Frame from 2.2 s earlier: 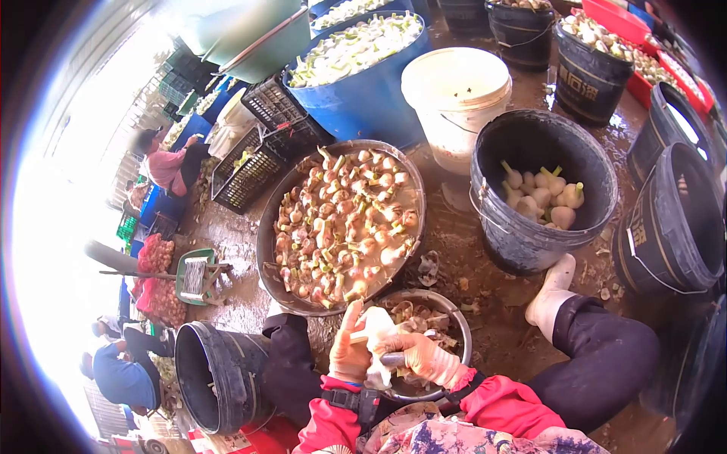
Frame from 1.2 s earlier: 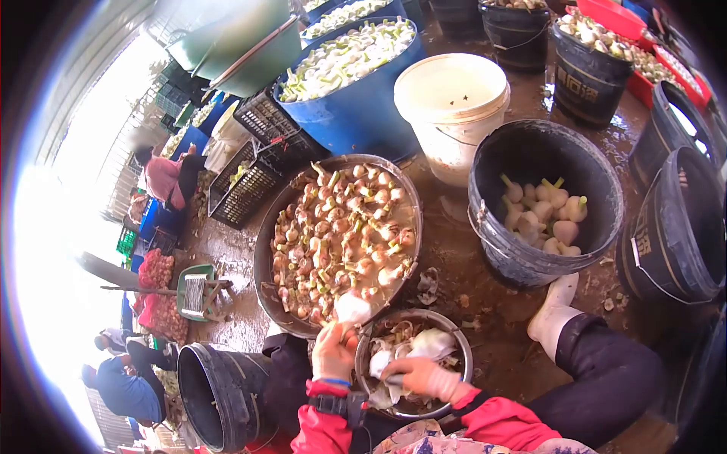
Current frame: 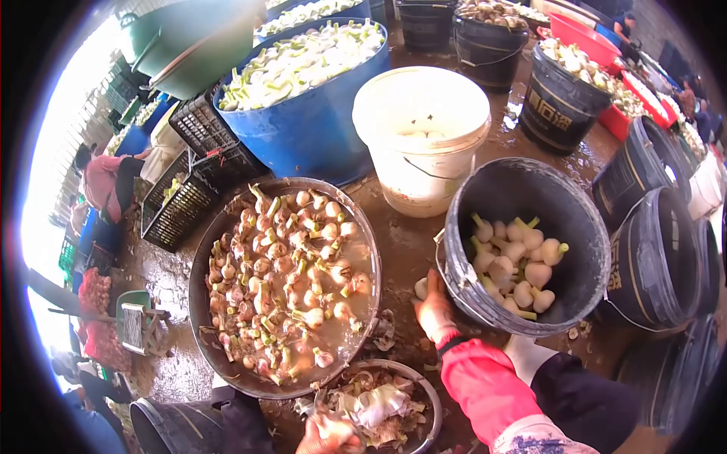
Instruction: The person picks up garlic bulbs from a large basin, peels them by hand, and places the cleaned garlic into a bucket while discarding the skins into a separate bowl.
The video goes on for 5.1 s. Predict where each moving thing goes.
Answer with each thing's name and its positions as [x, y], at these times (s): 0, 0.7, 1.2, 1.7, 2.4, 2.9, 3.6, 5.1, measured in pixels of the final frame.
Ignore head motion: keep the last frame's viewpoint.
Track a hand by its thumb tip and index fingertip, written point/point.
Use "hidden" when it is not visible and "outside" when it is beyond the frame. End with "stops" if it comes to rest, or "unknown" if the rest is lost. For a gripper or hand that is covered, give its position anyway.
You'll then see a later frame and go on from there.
small metal knife: hidden [506, 337] [390, 442] [386, 442] [368, 453] [397, 422] [384, 446] [395, 389]
garlic bulb: [423, 288] [491, 284] hidden hidden hidden hidden hidden hidden
garlic bulb: hidden [347, 436] outside [356, 445] [350, 434] outside [354, 449] [390, 402]
left hand: [334, 442]/[334, 417] [352, 452]/[342, 418] outside/[364, 437] [327, 442]/[349, 423] [356, 441]/[336, 420] outside/[350, 449] [329, 439]/[337, 434] [344, 430]/[348, 420]
right hand: [418, 300]/[432, 271] [501, 318]/[524, 281] [382, 441]/[376, 418] [378, 442]/[367, 429] outside/[359, 447] [394, 420]/[389, 412] [375, 443]/[364, 426] [394, 385]/[389, 388]

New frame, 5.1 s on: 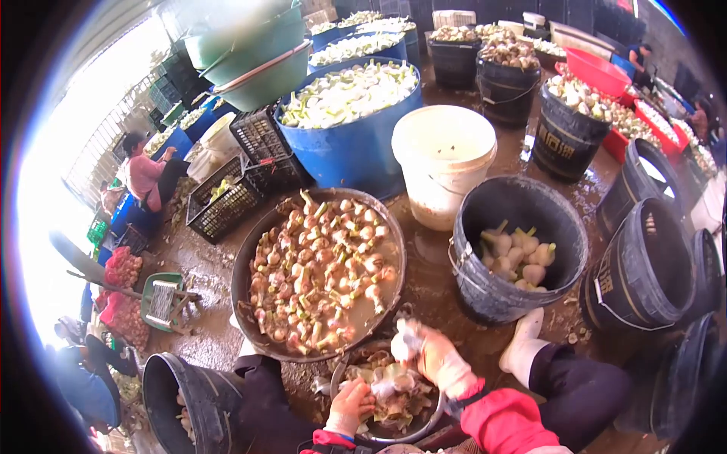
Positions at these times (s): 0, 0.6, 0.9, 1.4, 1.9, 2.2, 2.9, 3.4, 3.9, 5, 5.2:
small metal knife: [409, 335] [406, 356] [404, 367] [401, 385] [406, 388] [388, 398] [384, 402] [393, 402] [425, 368] [395, 380] [389, 382]
garlic bulb: hidden hidden [369, 294] [377, 382] [386, 392] [370, 397] [360, 392] [350, 411] [346, 389] hidden hidden
left hand: [360, 385]/[363, 381] [401, 409]/[414, 387] [407, 409]/[413, 389] [387, 396]/[371, 368] [378, 393]/[375, 381] [354, 395]/[375, 390] [352, 387]/[356, 378] [355, 416]/[344, 393] [325, 385]/[343, 380] [391, 261]/[383, 260] [392, 283]/[382, 289]
right hand: [409, 332]/[404, 334] [370, 290]/[377, 280] [362, 292]/[360, 288] [396, 380]/[394, 361] [402, 385]/[397, 369] [382, 397]/[377, 388] [380, 405]/[376, 397] [390, 401]/[389, 379] [421, 361]/[414, 355] [392, 374]/[388, 368] [388, 378]/[388, 375]

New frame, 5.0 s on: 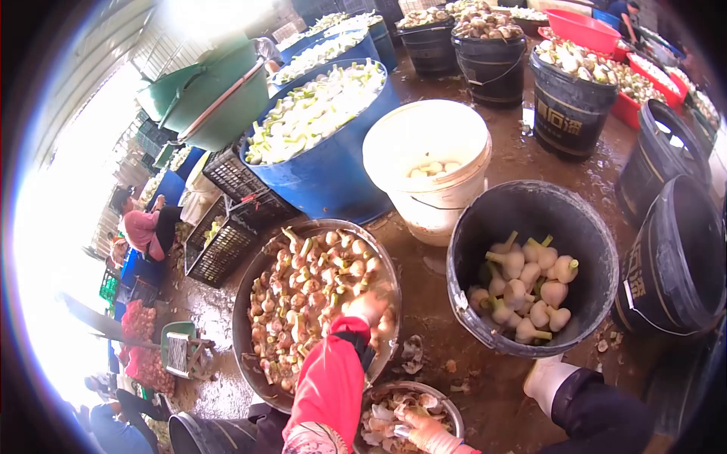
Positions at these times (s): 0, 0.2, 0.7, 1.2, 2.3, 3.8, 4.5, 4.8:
small metal knife: [402, 430] [397, 431] [399, 435] [403, 440] outside [425, 437] [396, 440] [401, 436]
garlic bulb: hidden [382, 335] [374, 442] [377, 445] [371, 436] [329, 436] hidden hidden
left hand: [386, 298]/[379, 297] [389, 326]/[380, 332] [369, 451]/[365, 429] [363, 452]/[353, 430] [390, 451]/[357, 426] [308, 437]/[328, 428] [380, 358]/[372, 346] [362, 382]/[357, 365]
right hand: [398, 426]/[394, 418] [395, 429]/[396, 422] [395, 433]/[391, 420] [397, 439]/[391, 425] outside/[381, 447] [413, 435]/[404, 425] [394, 440]/[389, 433] [398, 439]/[394, 433]

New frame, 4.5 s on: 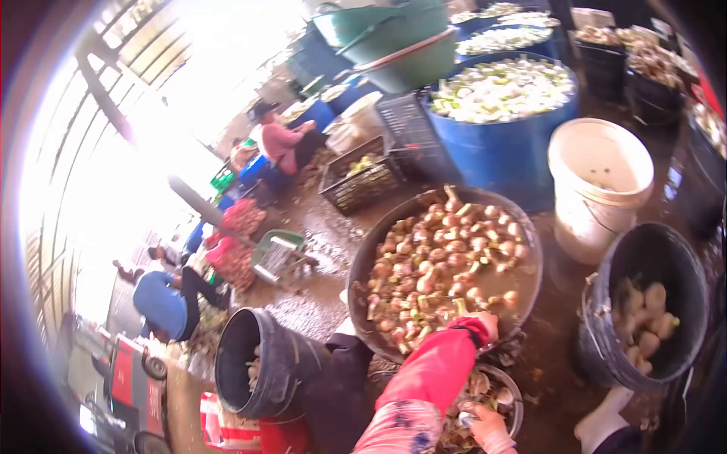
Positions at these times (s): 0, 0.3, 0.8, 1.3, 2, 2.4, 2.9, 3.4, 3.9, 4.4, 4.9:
small metal knife: [466, 418] [471, 416] [470, 421] [481, 422] [468, 424] [459, 426] [479, 417] [502, 409] [523, 401] [487, 408] [490, 412]
garlic bulb: hidden [470, 340] [452, 418] [459, 420] [456, 419] [448, 403] [441, 418] [458, 403] [468, 393] [459, 401] [475, 408]
left hand: [493, 336]/[488, 323] [473, 350]/[474, 333] [457, 433]/[464, 404] [460, 434]/[449, 388] [443, 415]/[447, 395] [431, 377]/[439, 374] [431, 405]/[445, 400] [375, 389]/[399, 391] [460, 398]/[462, 381] [441, 408]/[439, 402] [453, 432]/[448, 408]
right hand: [464, 417]/[464, 408] [468, 418]/[467, 410] [467, 422]/[467, 407] [474, 420]/[475, 404] [464, 423]/[465, 410] [459, 424]/[460, 412] [474, 414]/[478, 408] [495, 411]/[497, 404] [522, 404]/[525, 394] [482, 416]/[486, 399] [493, 408]/[489, 393]

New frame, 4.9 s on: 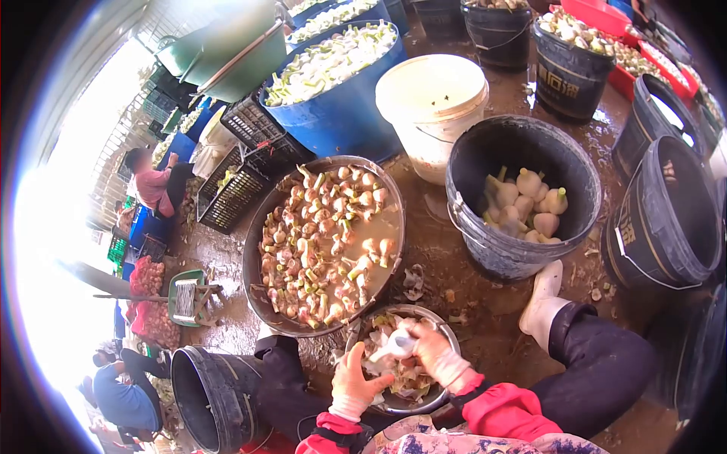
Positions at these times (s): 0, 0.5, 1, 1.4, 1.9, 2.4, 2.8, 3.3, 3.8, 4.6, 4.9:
small metal knife: [404, 340] [404, 339] [401, 337] [411, 338] [412, 341] [390, 363] [396, 357] [417, 347] [420, 337] [419, 361] [415, 343]
garlic bulb: [398, 345] [531, 166] hidden hidden hidden hidden hidden hidden hidden hidden hidden
garlic bulb: hidden hidden [371, 277] [394, 345] [383, 349] [371, 357] [374, 341] [383, 379] hidden hidden [372, 339]
left hand: [385, 374]/[367, 354] [387, 241]/[383, 226] [379, 274]/[374, 269] [401, 353]/[389, 330] [366, 341]/[379, 331] [338, 334]/[366, 334] [345, 345]/[355, 335] [365, 370]/[380, 361] [336, 357]/[347, 356] [381, 335]/[385, 330] [351, 343]/[356, 334]
right hand: [405, 335]/[395, 324] [400, 336]/[401, 336] [398, 336]/[394, 323] [405, 334]/[403, 320] [406, 338]/[400, 323] [380, 365]/[377, 357] [387, 357]/[382, 349] [420, 341]/[417, 335] [413, 340]/[410, 328] [419, 360]/[419, 351] [411, 342]/[412, 339]

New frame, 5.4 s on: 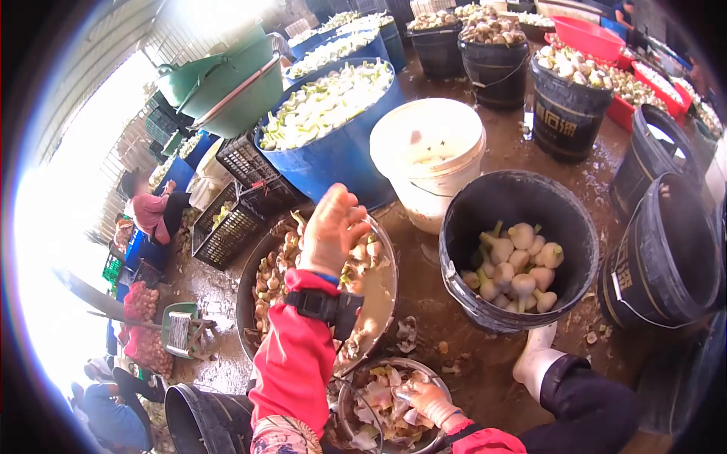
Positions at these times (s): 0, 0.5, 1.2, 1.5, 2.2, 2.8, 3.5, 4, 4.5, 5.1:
small metal knife: [404, 394] [404, 391] [400, 401] [400, 404] [404, 396] [419, 387] [372, 429] [396, 401] [396, 403] [392, 423]
garlic bulb: hidden hidden [382, 404] [377, 409] [382, 400] [366, 425] [366, 424] [372, 222] [179, 381] hidden
left hand: [343, 201]/[353, 204] [366, 338]/[365, 329] [390, 413]/[376, 394] [366, 416]/[374, 397] [362, 395]/[377, 389] [352, 425]/[357, 412] [347, 412]/[359, 407] [349, 217]/[356, 212] [185, 384]/[174, 376] [335, 338]/[335, 330]
right hand: [402, 396]/[402, 390] [406, 397]/[397, 388] [396, 398]/[395, 379] [393, 401]/[391, 382] [396, 393]/[392, 386] [416, 378]/[416, 370] [365, 429]/[362, 425] [395, 400]/[395, 394] [395, 402]/[392, 408] [386, 423]/[388, 417]

